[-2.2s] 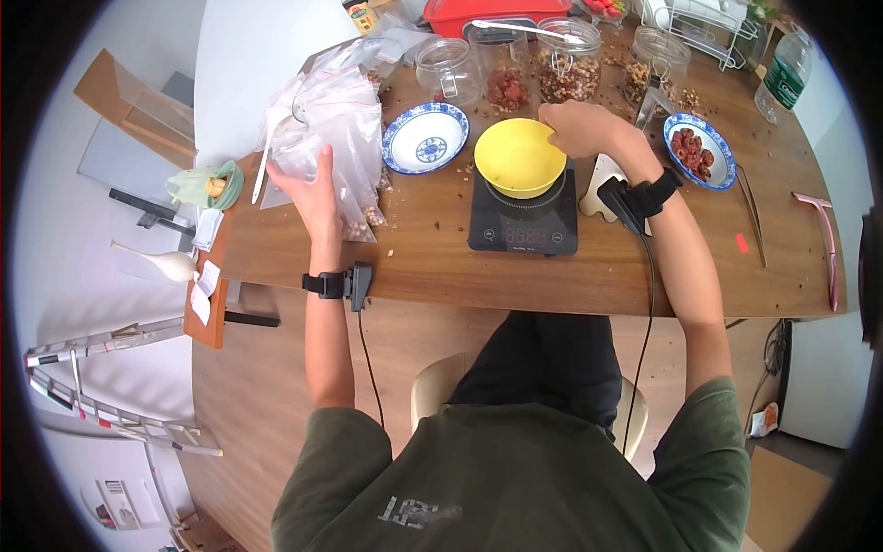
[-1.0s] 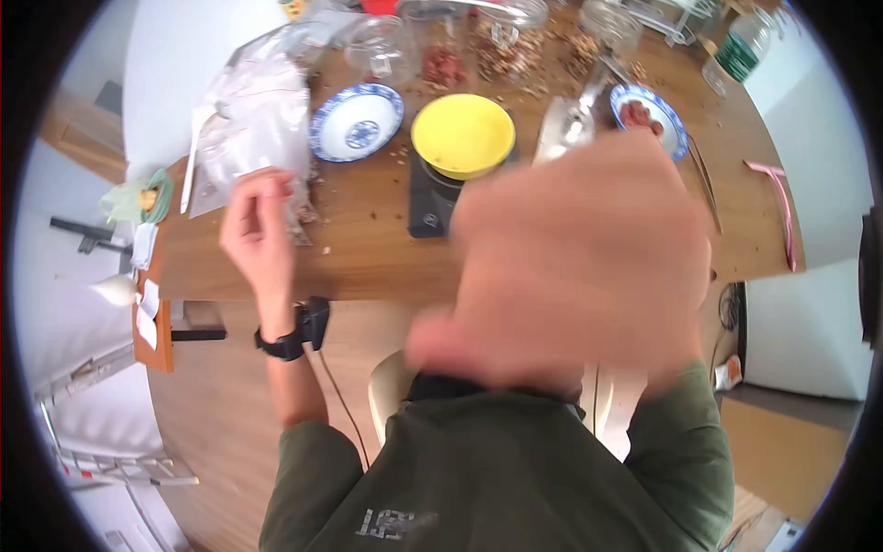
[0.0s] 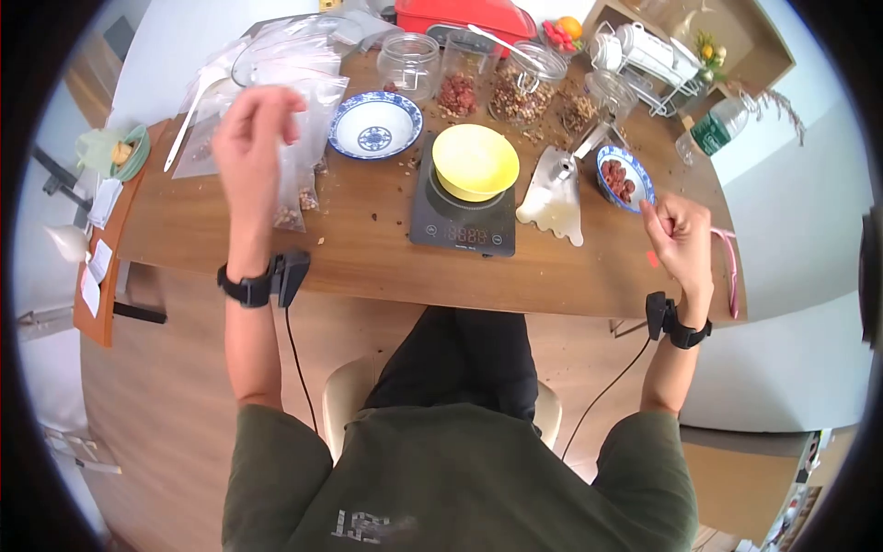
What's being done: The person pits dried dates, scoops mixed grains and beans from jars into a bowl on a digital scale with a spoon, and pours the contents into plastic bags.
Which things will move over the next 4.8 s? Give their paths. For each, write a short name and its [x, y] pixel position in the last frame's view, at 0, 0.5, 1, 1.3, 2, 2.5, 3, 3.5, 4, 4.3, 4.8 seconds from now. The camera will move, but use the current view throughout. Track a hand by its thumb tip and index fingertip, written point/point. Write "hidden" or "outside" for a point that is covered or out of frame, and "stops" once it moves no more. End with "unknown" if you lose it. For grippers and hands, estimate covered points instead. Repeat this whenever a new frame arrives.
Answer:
clear zip bag of mixed beans: [283, 168] [283, 168] [283, 168] [283, 168] [343, 85] [455, 85] [449, 102] [436, 87] [440, 88] [434, 90] [435, 77]
left hand: [273, 95]/[292, 99] [342, 77]/[380, 113] [255, 127]/[273, 123] [255, 107]/[262, 87] [300, 6]/[284, 29] [407, 6]/[401, 26] [376, 60]/[376, 70] [351, 77]/[351, 85] [360, 85]/[362, 92] [367, 85]/[365, 95] [367, 88]/[367, 96]
right hand: [644, 207]/[673, 233] [571, 173]/[602, 188] [521, 140]/[550, 157] [524, 141]/[552, 159] [497, 166]/[511, 174] [533, 162]/[530, 178] [531, 125]/[537, 148] [512, 57]/[528, 73] [486, 30]/[504, 38] [475, 23]/[494, 31] [462, 2]/[480, 7]

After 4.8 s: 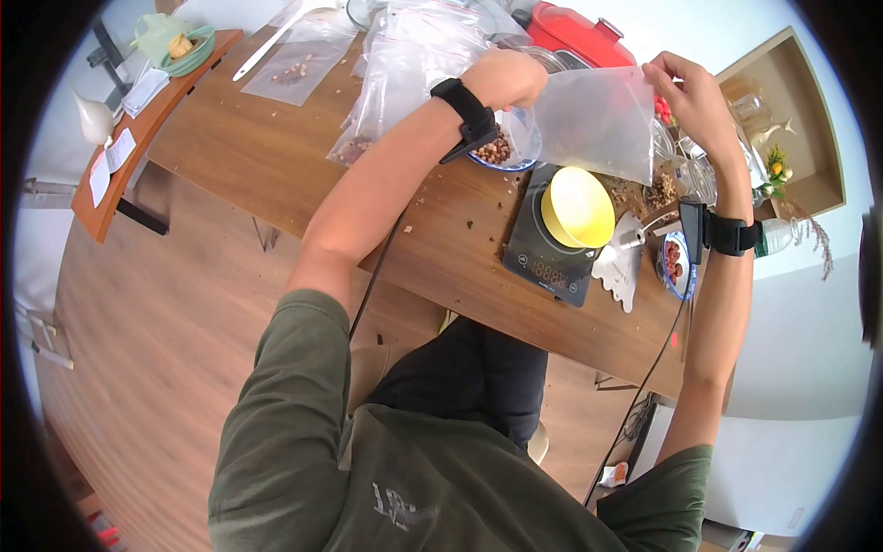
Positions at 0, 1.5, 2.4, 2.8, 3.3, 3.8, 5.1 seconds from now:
clear zip bag of mixed beans: [590, 121] [622, 56] [286, 99] [290, 104] [287, 96] stops
clear zip bag of mixed beans: [386, 102] [386, 102] [386, 102] [386, 102] [386, 102] [386, 102] [575, 104]
left hand: [507, 92]/[504, 99] outside [306, 30]/[300, 31] [312, 89]/[304, 54] [309, 102]/[302, 72] [425, 54]/[440, 36] [654, 64]/[638, 63]
right hand: [648, 70]/[655, 80] [682, 207]/[683, 212] [712, 221]/[709, 221] [710, 220]/[706, 218] [712, 223]/[709, 223] [710, 218]/[708, 221] [660, 200]/[663, 212]

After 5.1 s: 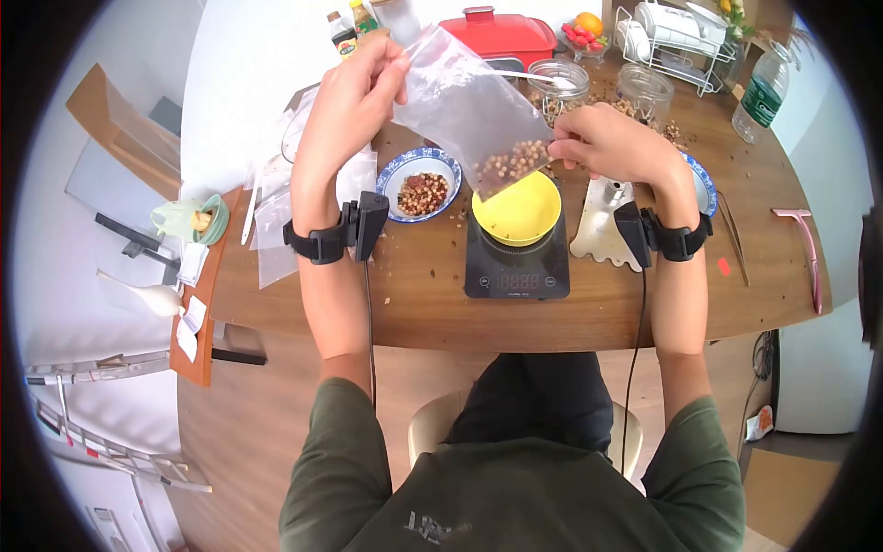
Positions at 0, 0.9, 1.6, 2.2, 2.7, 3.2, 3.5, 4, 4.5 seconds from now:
clear zip bag of mixed beans: [472, 110] [470, 143] [457, 146] [452, 139] [441, 124] [427, 120] [424, 118] [425, 122] [439, 113]
left hand: [405, 63]/[404, 72] [401, 136]/[396, 145] [402, 150]/[402, 162] [401, 152]/[409, 160] [397, 151]/[405, 154] [395, 141]/[395, 148] [391, 139]/[393, 155] [394, 138]/[392, 148] [381, 109]/[381, 122]
right hand: [555, 150]/[573, 158] [534, 121]/[553, 129] [489, 85]/[513, 89] [461, 65]/[488, 67] [445, 50]/[475, 48] [425, 40]/[453, 40] [426, 39]/[454, 38] [436, 40]/[463, 42] [528, 77]/[548, 93]

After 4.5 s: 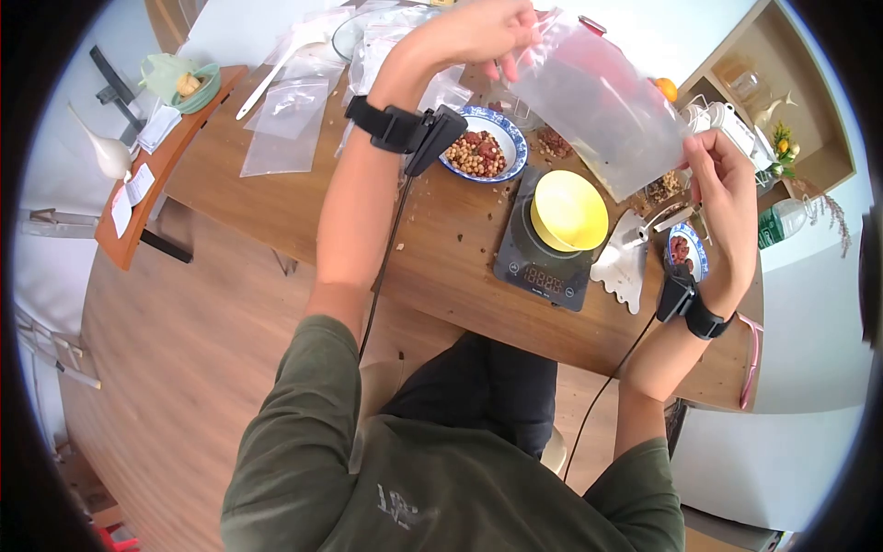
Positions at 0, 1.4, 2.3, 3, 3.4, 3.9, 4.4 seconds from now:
clear zip bag of mixed beans: [600, 108] [285, 112] [278, 130] stops
clear zip bag of mixed beans: [374, 100] [374, 100] [374, 100] [417, 113] [461, 80] [558, 83] [562, 119]
left hand: [524, 60]/[514, 71] [296, 63]/[299, 51] [315, 123]/[312, 91] [429, 87]/[419, 77] [473, 5]/[445, 3] [572, 8]/[550, 16] [523, 75]/[513, 91]
right hand: [688, 138]/[687, 155] [696, 191]/[700, 193] [692, 191]/[696, 192] [683, 191]/[686, 193] [638, 186]/[640, 185] [651, 176]/[651, 179] [658, 162]/[661, 168]

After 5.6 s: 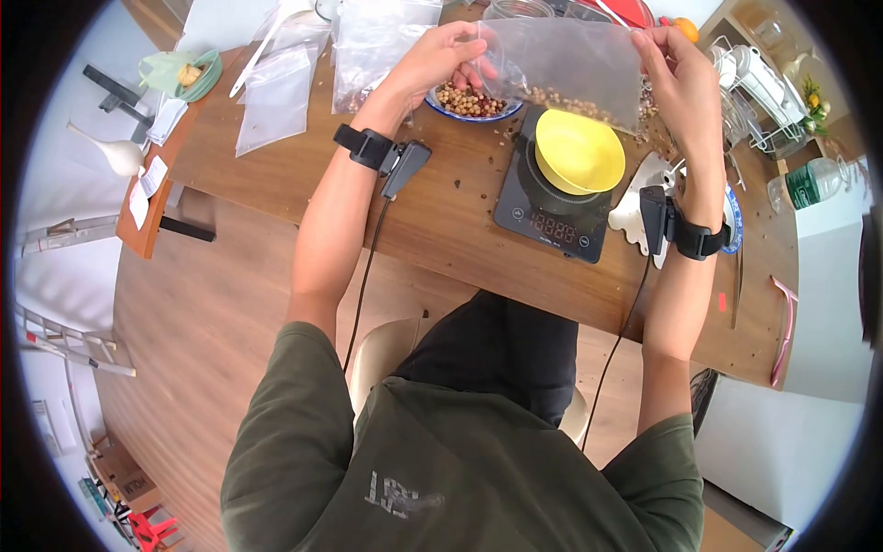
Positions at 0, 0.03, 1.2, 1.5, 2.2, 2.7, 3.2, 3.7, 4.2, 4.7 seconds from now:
clear zip bag of mixed beans: [561, 72] [562, 72] [545, 43] [543, 42] [547, 36] [548, 35] [554, 35] [572, 34] [574, 29] [581, 37]
left hand: [486, 46]/[495, 44] [486, 45]/[495, 44] [474, 50]/[478, 51] [471, 43]/[474, 46] [473, 35]/[472, 48] [472, 33]/[471, 43] [471, 32]/[469, 43] [472, 20]/[473, 28] [479, 28]/[483, 39] [471, 41]/[483, 49]
right hand: [636, 38]/[640, 44] [636, 38]/[639, 43] [626, 55]/[635, 57] [628, 48]/[636, 49] [633, 42]/[642, 45] [652, 49]/[662, 60] [656, 53]/[666, 64] [659, 64]/[665, 74] [642, 71]/[655, 81] [661, 70]/[662, 77]

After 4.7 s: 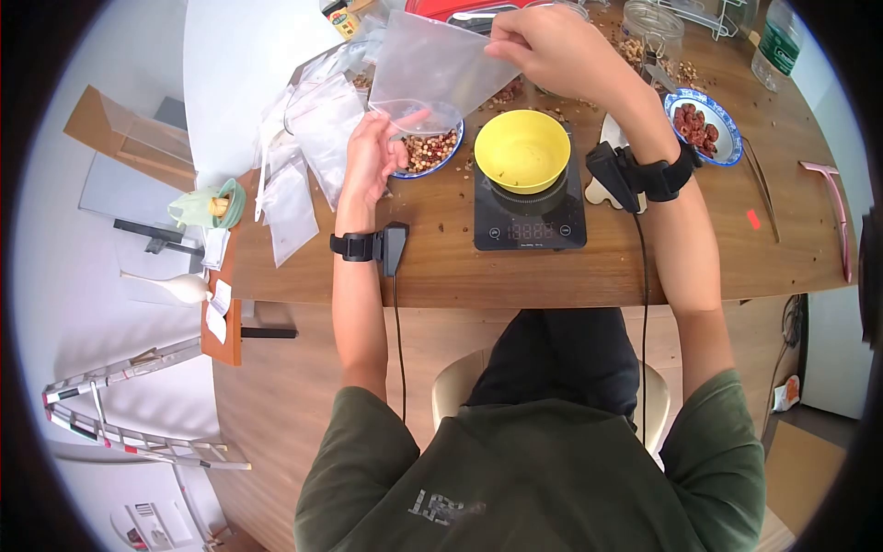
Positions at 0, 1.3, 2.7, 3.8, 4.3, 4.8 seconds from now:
clear zip bag of mixed beans: [435, 69] [239, 192] [291, 215] stops
clear zip bag of mixed beans: [328, 138] [328, 138] [328, 138] [406, 84] [469, 80] [472, 81]
left hand: [384, 114]/[398, 114] [186, 165]/[191, 163] [310, 123]/[303, 102] [309, 42]/[315, 45] [345, 66]/[350, 77] [376, 99]/[383, 108]
right hand: [508, 45]/[521, 47] [505, 74]/[521, 71] [504, 80]/[521, 78] [511, 102]/[529, 111] [536, 54]/[552, 64] [498, 31]/[509, 33]

